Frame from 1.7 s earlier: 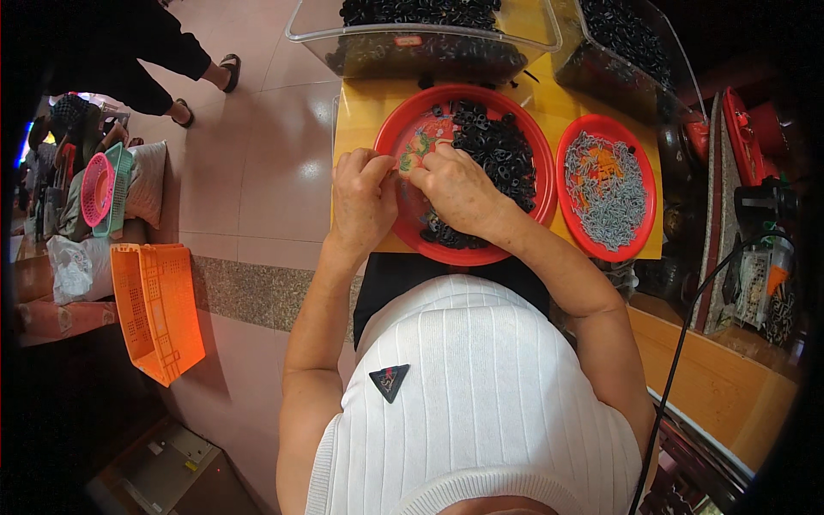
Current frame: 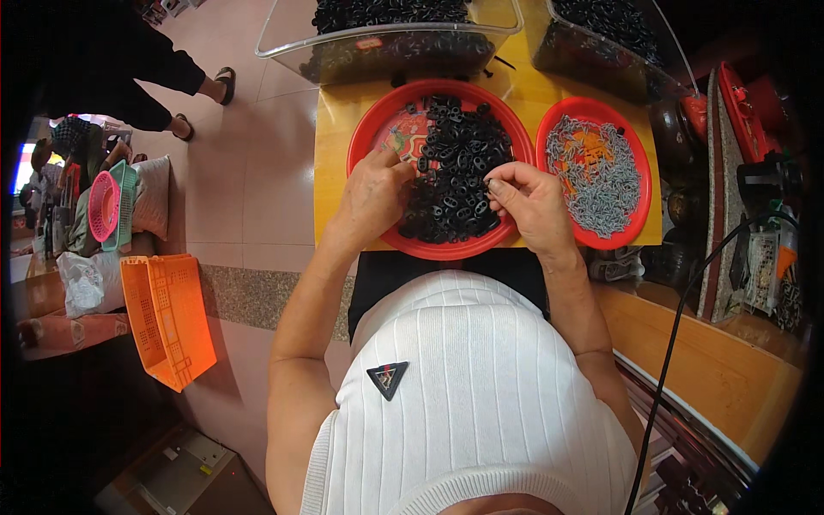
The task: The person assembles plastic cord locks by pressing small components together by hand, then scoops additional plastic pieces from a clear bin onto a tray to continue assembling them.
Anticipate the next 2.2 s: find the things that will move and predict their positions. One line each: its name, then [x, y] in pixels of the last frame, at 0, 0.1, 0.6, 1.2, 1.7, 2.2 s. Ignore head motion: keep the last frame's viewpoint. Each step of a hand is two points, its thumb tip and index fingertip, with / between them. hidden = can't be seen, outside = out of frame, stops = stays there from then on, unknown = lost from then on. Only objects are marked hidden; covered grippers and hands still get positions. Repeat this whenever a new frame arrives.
small black cord lock plunger with spring: [488, 184] [481, 189] [462, 192] [452, 202] [452, 204] [475, 191]
black plastic cord lock body: hidden hidden [449, 202] [447, 205] [449, 204] [472, 196]
left hand: [400, 186]/[410, 176] [400, 187]/[412, 176] [437, 203]/[438, 189] [439, 210]/[437, 187] [442, 213]/[442, 195] [434, 185]/[434, 167]
right hand: [492, 183]/[487, 183] [486, 191]/[480, 188] [467, 196]/[462, 187] [457, 209]/[455, 198] [460, 215]/[460, 204] [476, 196]/[475, 191]

